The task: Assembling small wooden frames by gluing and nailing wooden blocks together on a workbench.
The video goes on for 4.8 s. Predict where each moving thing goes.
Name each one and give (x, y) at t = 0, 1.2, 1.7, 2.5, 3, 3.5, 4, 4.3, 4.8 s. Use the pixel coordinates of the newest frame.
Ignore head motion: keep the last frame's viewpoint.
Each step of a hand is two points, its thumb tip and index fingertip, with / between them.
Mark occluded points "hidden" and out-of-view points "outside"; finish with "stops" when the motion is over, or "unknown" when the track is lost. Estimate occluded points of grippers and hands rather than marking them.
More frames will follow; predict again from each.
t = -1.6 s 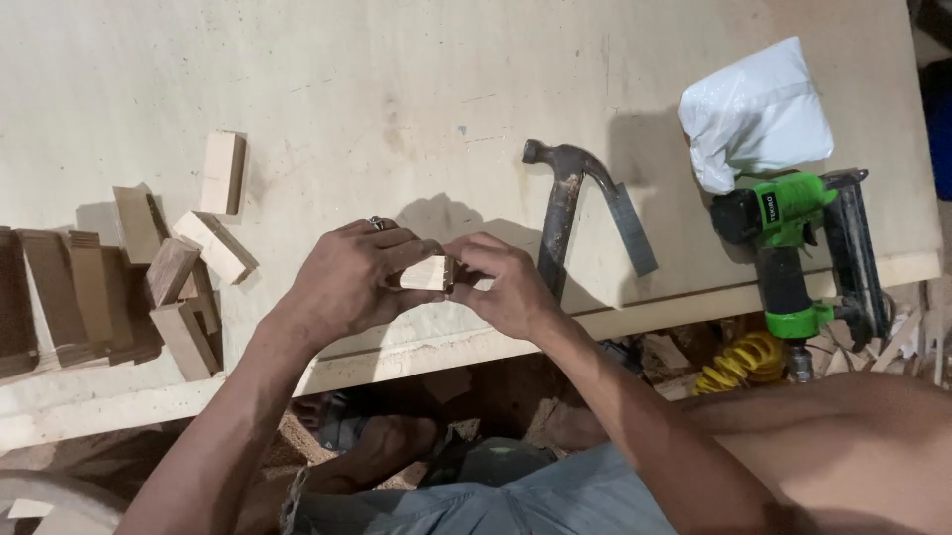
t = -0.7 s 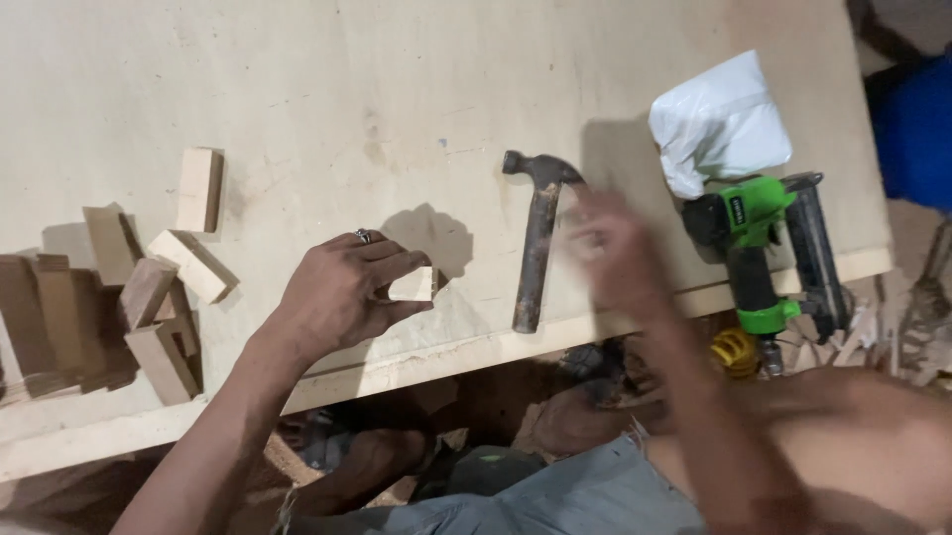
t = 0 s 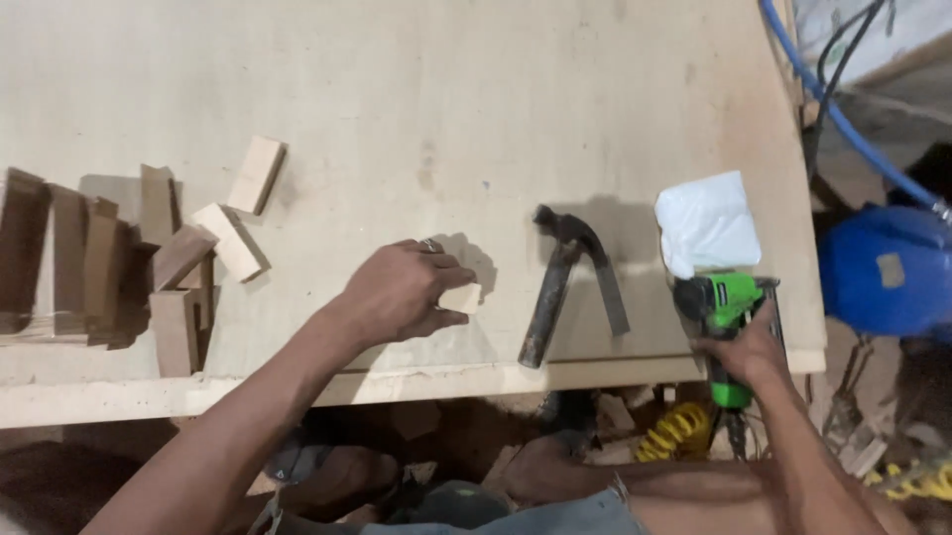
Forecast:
small rectangular plywood frame: (460, 297) (466, 299) (469, 304) (467, 300) (469, 300) (422, 238) (382, 220) (375, 268) (405, 292)
green and black pneumatic nail gun: (729, 320) (548, 272) (552, 279) (564, 269) (569, 260) (608, 241) (558, 279) (570, 284) (570, 284)
left hand: (467, 324)/(472, 280) (475, 313)/(450, 309) (468, 317)/(459, 307) (467, 317)/(465, 306) (466, 319)/(461, 308) (451, 256)/(413, 190) (366, 207)/(318, 180) (377, 286)/(296, 223) (413, 317)/(406, 286)
right hand: (692, 344)/(777, 292) (573, 333)/(557, 316) (571, 343)/(572, 340) (576, 338)/(577, 329) (571, 326)/(526, 295) (610, 289)/(610, 213) (457, 338)/(479, 255) (385, 302)/(403, 292) (400, 317)/(414, 301)

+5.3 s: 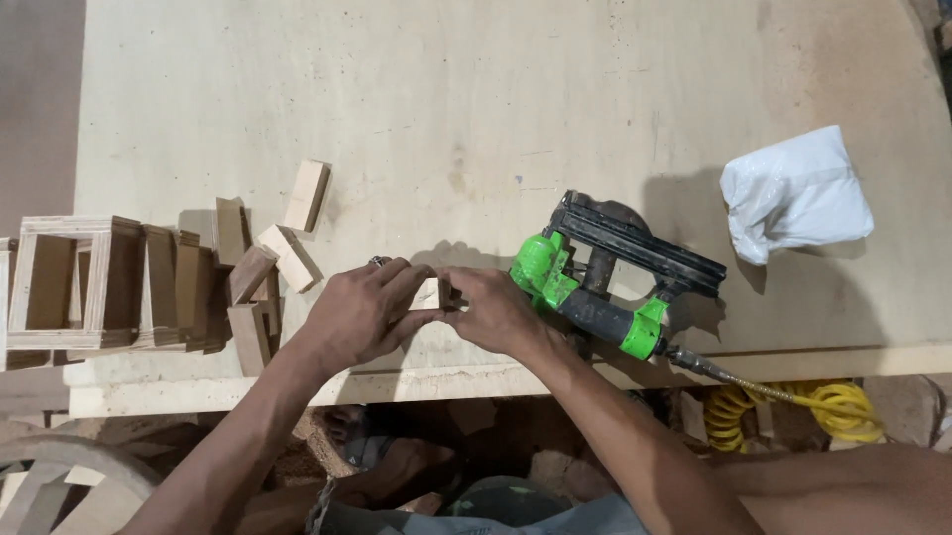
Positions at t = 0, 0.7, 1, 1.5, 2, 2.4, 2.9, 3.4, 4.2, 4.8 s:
green and black pneumatic nail gun: (610, 276) (610, 276) (610, 276) (610, 276) (596, 270) (594, 267) (600, 276) (600, 276) (597, 278) (570, 252)
right hand: (437, 314)/(435, 292) (437, 316)/(435, 296) (461, 316)/(446, 269) (480, 317)/(478, 271) (570, 291)/(576, 254) (556, 309)/(589, 258) (454, 332)/(435, 290) (476, 312)/(464, 284) (570, 335)/(588, 258) (635, 315)/(630, 287)

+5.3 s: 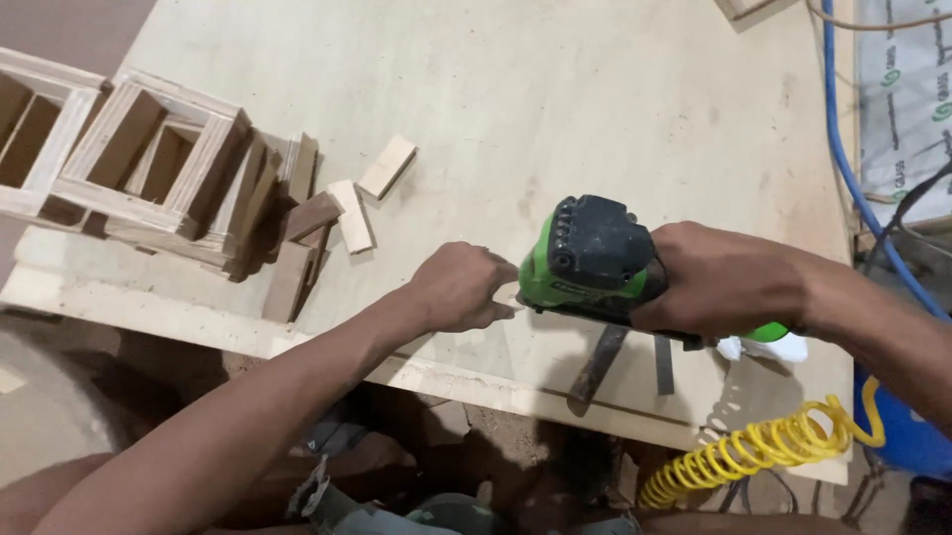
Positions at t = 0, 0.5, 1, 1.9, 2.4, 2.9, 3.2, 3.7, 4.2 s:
small rectangular plywood frame: (507, 294) (509, 296) (510, 296) (520, 287) (526, 239) (525, 244) (532, 225) (595, 137) (598, 198)
green and black pneumatic nail gun: (598, 267) (593, 263) (601, 258) (716, 261) hidden hidden hidden hidden hidden
left hand: (518, 317)/(501, 297) (515, 314)/(518, 297) (516, 314)/(516, 295) (511, 305)/(491, 290) (526, 203)/(500, 216) (501, 216)/(484, 198) (504, 233)/(497, 193) (509, 145)/(640, 132) (512, 200)/(639, 185)
right hand: (639, 317)/(648, 311) (632, 313)/(622, 309) (643, 309)/(645, 300) (740, 311)/(729, 287) (872, 360)/(902, 310) (887, 383)/(937, 333) (858, 360)/(911, 311) (674, 302)/(697, 264) (621, 274)/(611, 247)

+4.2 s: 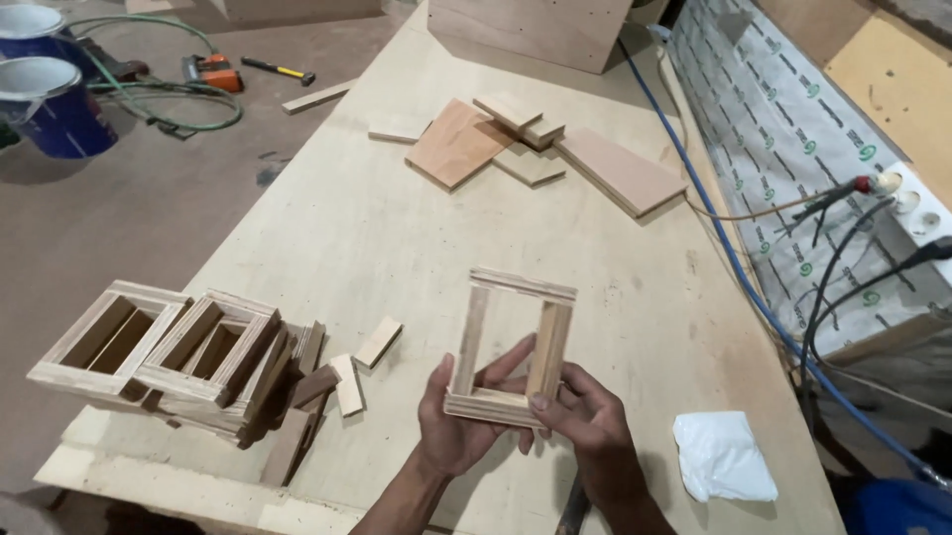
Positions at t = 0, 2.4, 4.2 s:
small rectangular plywood frame: (510, 349) (146, 312) (123, 328)
tan wooden block: (287, 446) (287, 446) (433, 412)
wooden block with dark brown face: (314, 386) (314, 386) (422, 379)
short pale wooden block: (347, 383) (347, 383) (481, 388)
left hand: (450, 355)/(540, 339) (195, 328)/(72, 267) (460, 409)/(449, 419)
right hand: (532, 401)/(527, 383) (593, 453)/(599, 441) unknown

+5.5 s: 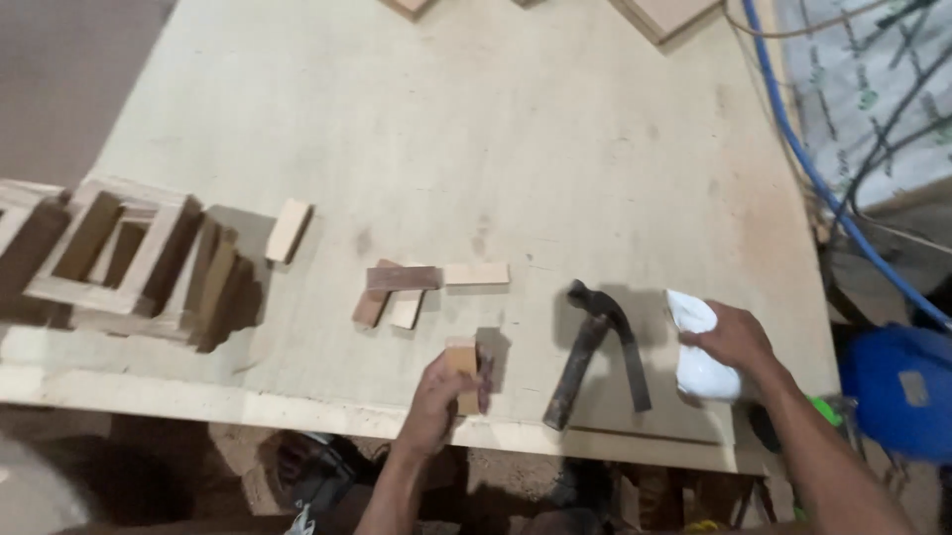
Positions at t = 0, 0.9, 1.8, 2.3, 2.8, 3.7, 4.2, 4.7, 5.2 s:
white plastic glue bag: (704, 348) (575, 395) (595, 394) (694, 298) (720, 324) stops
tan wooden block: (463, 374) (482, 406) (510, 395) (476, 368) (546, 339) (526, 342) (539, 347) (493, 337) (498, 338)
wooden block with dark brown face: (405, 278) (405, 278) (405, 278) (405, 278) (405, 278) (431, 300) (451, 302) (468, 320) (473, 323)
left hand: (471, 370)/(492, 361) (498, 413)/(513, 387) (525, 413)/(528, 378) (451, 345)/(489, 337) (437, 341)/(455, 292) (423, 276)/(457, 285) (453, 293)/(467, 270) (481, 351)/(490, 302) (480, 349)/(484, 308)
right hand: (678, 336)/(694, 312) (542, 406)/(558, 361) (582, 411)/(583, 368) (661, 310)/(703, 294) (546, 338)/(525, 327) (540, 350)/(527, 313) (556, 341)/(535, 312) (477, 349)/(488, 314) (487, 346)/(488, 310)

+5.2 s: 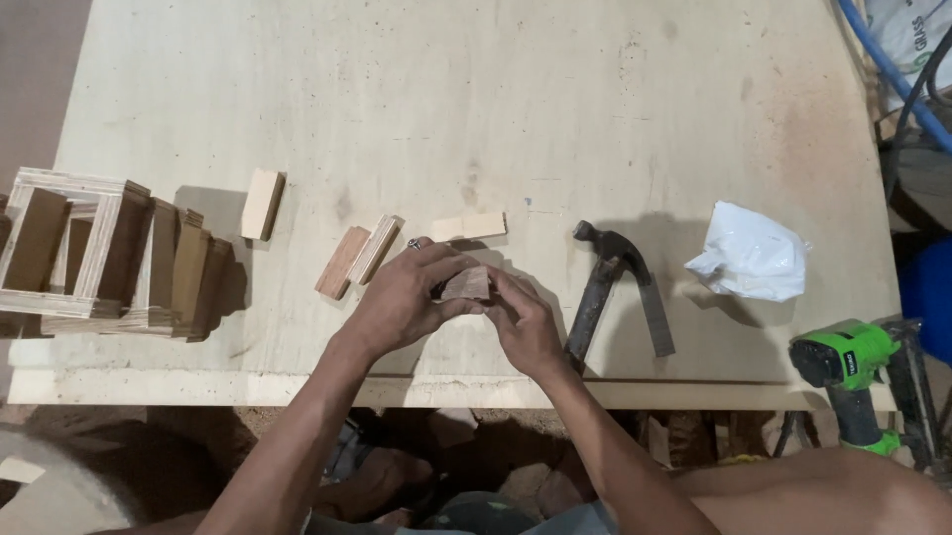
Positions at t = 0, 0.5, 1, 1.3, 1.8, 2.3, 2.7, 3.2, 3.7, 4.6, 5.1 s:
tan wooden block: (495, 297) (501, 276) (527, 281) (533, 288) (565, 292) (546, 327) (568, 310) (536, 305) (526, 315) (505, 320) (508, 333)
wooden block with dark brown face: (466, 284) (379, 254) (416, 273) (420, 272) (426, 283) (417, 281) (431, 285) (472, 316) (462, 315) (460, 334) (457, 334)
left hand: (476, 311)/(476, 266) (335, 225)/(403, 231) (401, 248)/(449, 246) (380, 227)/(459, 240) (393, 227)/(453, 230) (411, 251)/(432, 200) (410, 235)/(448, 205) (511, 309)/(484, 253) (501, 313)/(472, 252) (476, 309)/(504, 275) (479, 331)/(504, 269)
right hand: (488, 305)/(485, 266) (484, 293)/(506, 252) (550, 286)/(537, 254) (564, 300)/(545, 261) (606, 273)/(540, 263) (558, 333)/(519, 292) (591, 326)/(555, 282) (503, 355)/(533, 282) (535, 353)/(522, 291) (525, 428)/(551, 362) (534, 446)/(615, 351)

